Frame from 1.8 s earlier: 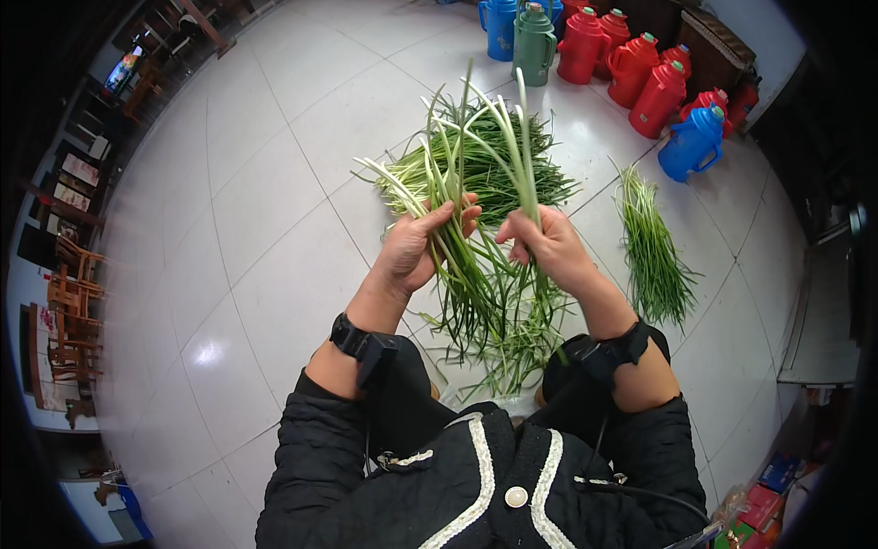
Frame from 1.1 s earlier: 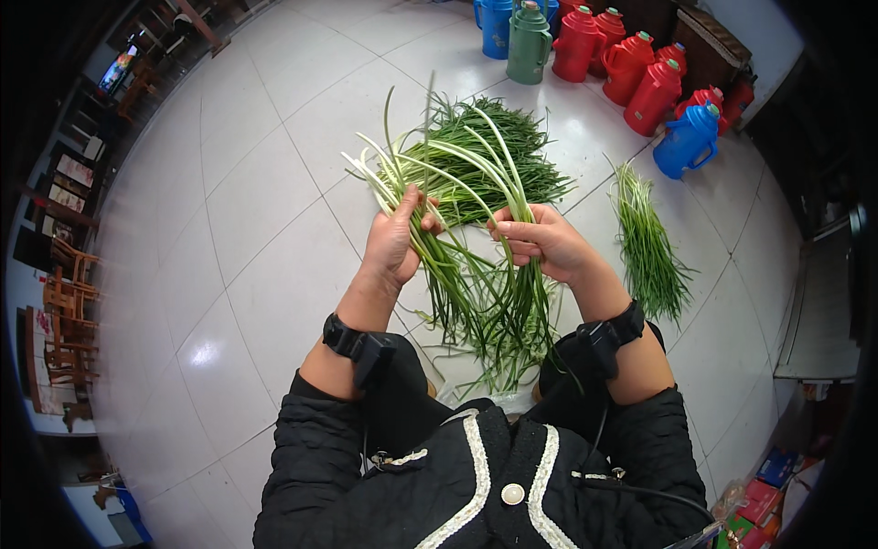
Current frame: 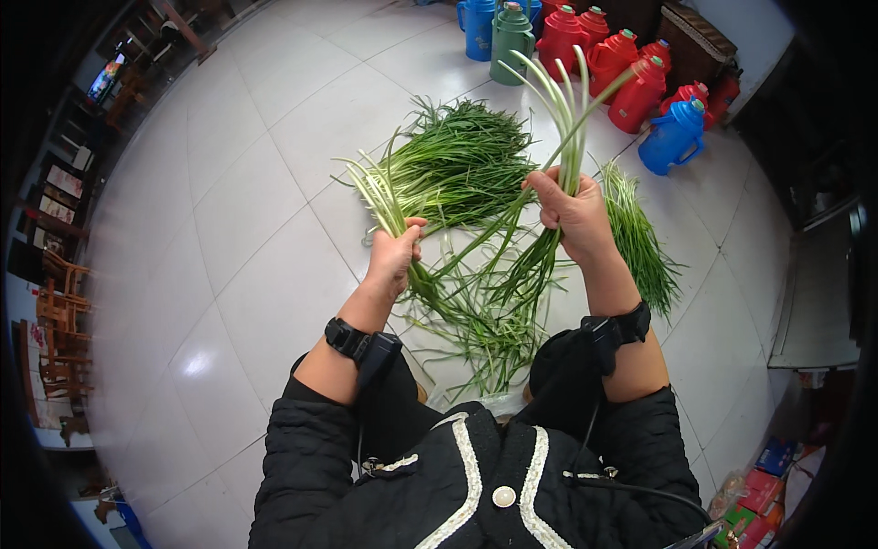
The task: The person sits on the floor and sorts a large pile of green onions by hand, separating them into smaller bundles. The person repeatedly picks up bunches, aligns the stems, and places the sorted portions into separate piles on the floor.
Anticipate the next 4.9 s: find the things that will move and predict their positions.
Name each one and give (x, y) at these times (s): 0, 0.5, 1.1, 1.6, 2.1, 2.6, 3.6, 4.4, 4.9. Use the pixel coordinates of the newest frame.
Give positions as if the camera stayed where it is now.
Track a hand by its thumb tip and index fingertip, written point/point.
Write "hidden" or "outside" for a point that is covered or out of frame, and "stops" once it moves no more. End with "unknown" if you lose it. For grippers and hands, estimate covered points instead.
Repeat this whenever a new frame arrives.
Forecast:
bunch of green onions: (403, 247) (355, 243) (434, 242) (425, 245) (336, 232) (431, 256) (396, 249) (416, 243) (432, 249)
bunch of green onions: (564, 195) (622, 190) (507, 231) (505, 238) (536, 241) (508, 250) (519, 244) (518, 227) (504, 230)
left hand: (420, 225)/(425, 222) (366, 214)/(367, 214) (469, 232)/(464, 230) (451, 222)/(448, 220) (299, 182)/(302, 181) (448, 215)/(446, 214) (404, 202)/(406, 204) (408, 199)/(431, 179) (435, 220)/(450, 195)
right hand: (536, 173)/(537, 181) (603, 151)/(603, 159) (470, 223)/(478, 225) (470, 242)/(474, 231) (511, 257)/(509, 245) (478, 255)/(474, 249) (488, 246)/(489, 250) (499, 216)/(503, 229) (475, 222)/(472, 220)

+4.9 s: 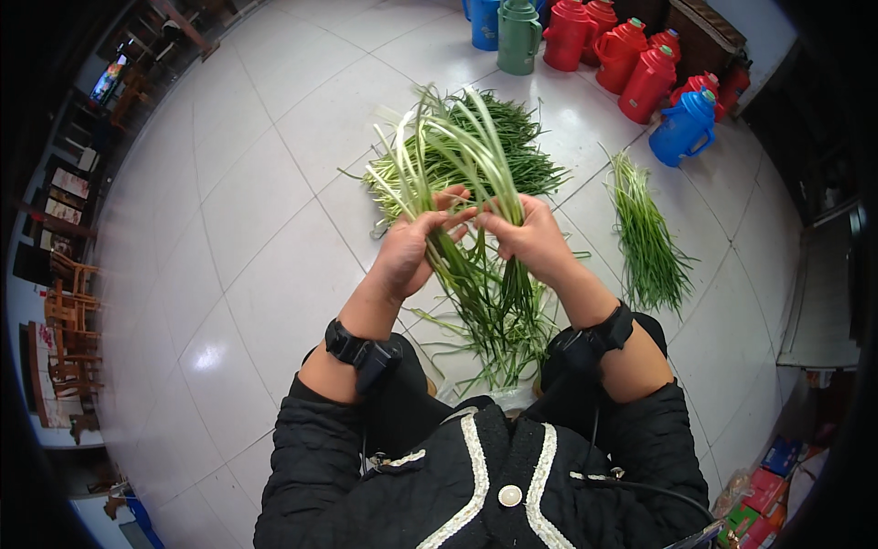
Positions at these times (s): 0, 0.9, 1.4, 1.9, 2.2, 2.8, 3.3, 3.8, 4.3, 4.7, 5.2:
bunch of green onions: (513, 225) (511, 227) (513, 228) (567, 187) (502, 237) (507, 238) (505, 236) (507, 234) stops
left hand: (442, 215)/(457, 189) (462, 223)/(460, 222) (465, 227)/(459, 228) (468, 244)/(463, 245) (460, 220)/(463, 230) (450, 218)/(451, 222) (458, 222)/(459, 227) (451, 216)/(455, 225) (479, 253)/(471, 251) (476, 244)/(472, 245) (459, 236)/(456, 239)
right hand: (483, 217)/(480, 214) (478, 229)/(477, 227) (486, 226)/(484, 227) (538, 169)/(542, 173) (464, 240)/(476, 230) (469, 238)/(471, 235) (464, 240)/(476, 236) (472, 232)/(475, 234) (481, 220)/(483, 223) (477, 222)/(480, 224) (477, 245)/(475, 234)

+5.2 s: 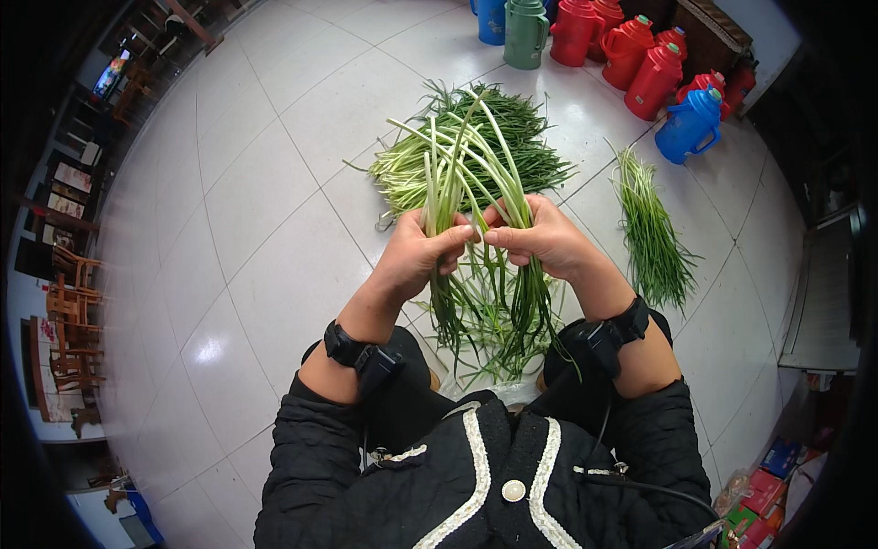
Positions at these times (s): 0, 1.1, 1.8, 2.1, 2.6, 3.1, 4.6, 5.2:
bunch of green onions: (439, 242) (416, 246) (351, 232) (387, 232) (468, 241) (438, 226) (426, 226) (427, 228)
bunch of green onions: (523, 228) (539, 227) (610, 212) (625, 201) (515, 224) stops
left hand: (469, 226)/(466, 229) (438, 205)/(440, 212) (326, 172)/(330, 179) (351, 164)/(390, 161) (459, 196)/(489, 176) (465, 204)/(466, 193) (451, 196)/(456, 192) (466, 215)/(464, 221)
right hand: (487, 235)/(485, 224) (505, 234)/(507, 233) (586, 217)/(589, 215) (606, 184)/(605, 192) (486, 212)/(484, 199) (480, 216)/(473, 220) (476, 226)/(479, 220) (475, 226)/(480, 226)

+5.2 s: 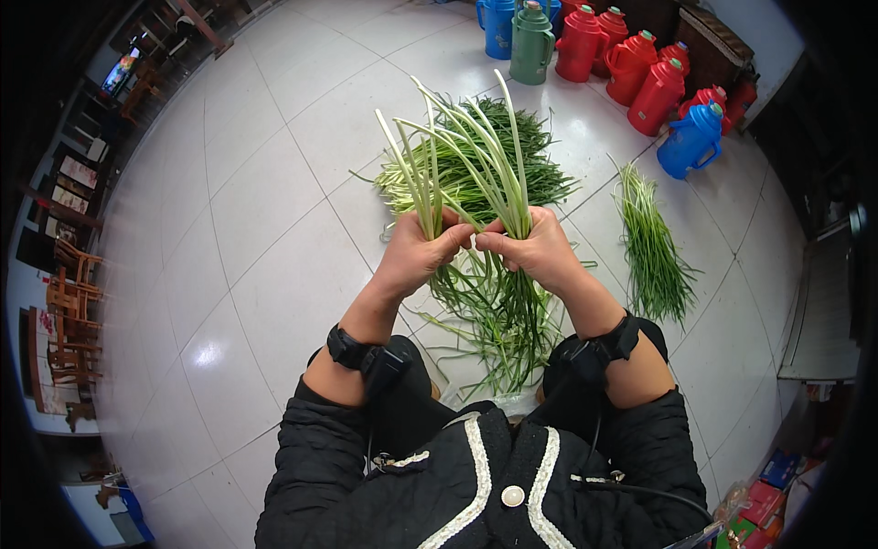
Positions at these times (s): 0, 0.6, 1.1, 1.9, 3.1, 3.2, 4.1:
bunch of green onions: (434, 239) (422, 253) (368, 226) (460, 247) (437, 233) (437, 233) (392, 240)
bunch of green onions: (519, 233) (533, 232) (594, 225) (522, 232) (515, 241) (515, 241) (560, 231)
left hand: (471, 227)/(470, 233) (418, 207)/(435, 205) (303, 187)/(319, 172) (457, 213)/(487, 183) (474, 214)/(467, 219) (473, 214)/(469, 221) (332, 176)/(338, 188)
right hand: (480, 238)/(485, 238) (496, 235)/(502, 238) (571, 212)/(572, 217) (494, 229)/(488, 226) (480, 248)/(489, 238) (481, 245)/(487, 237) (528, 237)/(533, 235)

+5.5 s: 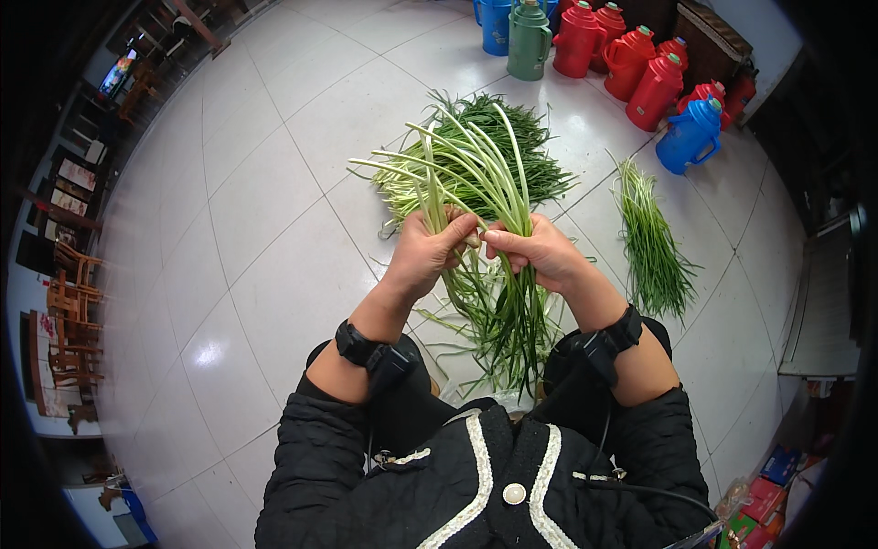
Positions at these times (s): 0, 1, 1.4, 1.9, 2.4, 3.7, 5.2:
bunch of green onions: (442, 236) (383, 236) (402, 233) (444, 233) (436, 233) (439, 219) (413, 232)
bunch of green onions: (520, 236) (577, 221) (574, 213) (503, 236) (507, 232) (555, 214) (508, 223)
left hand: (474, 216)/(472, 225) (342, 177)/(348, 191) (381, 180)/(398, 168) (439, 204)/(455, 172) (452, 200)/(466, 198) (434, 198)/(429, 204) (409, 182)/(411, 181)
right hand: (489, 235)/(488, 237) (558, 205)/(560, 210) (563, 194)/(558, 203) (470, 244)/(471, 234) (473, 233)/(476, 227) (502, 289)/(540, 264) (472, 227)/(482, 223)

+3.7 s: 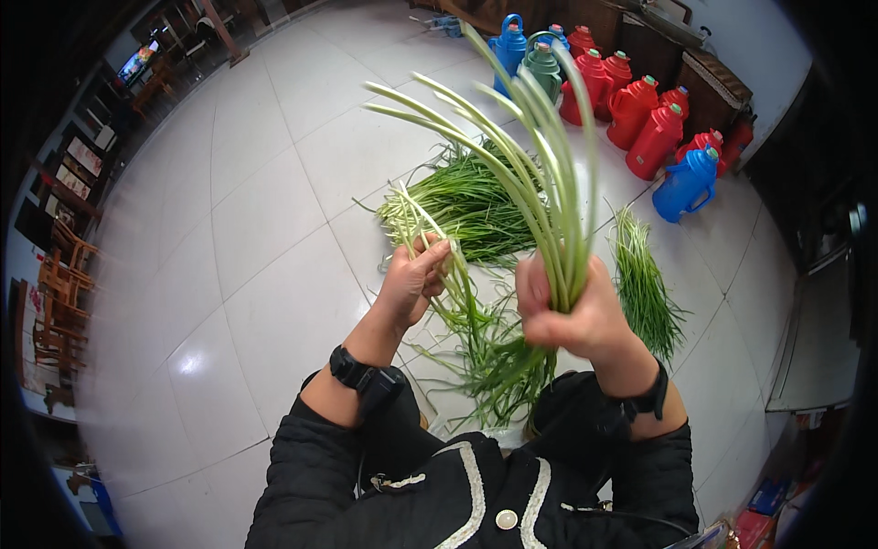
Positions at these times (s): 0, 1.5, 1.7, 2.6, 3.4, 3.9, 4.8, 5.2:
bunch of green onions: (447, 261) (422, 271) (438, 265) (409, 263) (448, 284) (437, 277) stops
bunch of green onions: (562, 268) (512, 269) (511, 271) (558, 246) (519, 267) (522, 271) (502, 275) (503, 280)
left hand: (444, 240)/(439, 245) (422, 222)/(424, 222) (456, 237)/(460, 230) (382, 206)/(407, 207) (473, 237)/(475, 237) (446, 226)/(443, 227) (427, 224)/(444, 203) (410, 209)/(437, 205)
right hand: (512, 332)/(546, 311) (478, 270)/(487, 267) (477, 272)/(487, 271) (549, 224)/(541, 243) (495, 254)/(494, 252) (491, 272)/(492, 267) (475, 288)/(479, 282) (472, 290)/(470, 283)

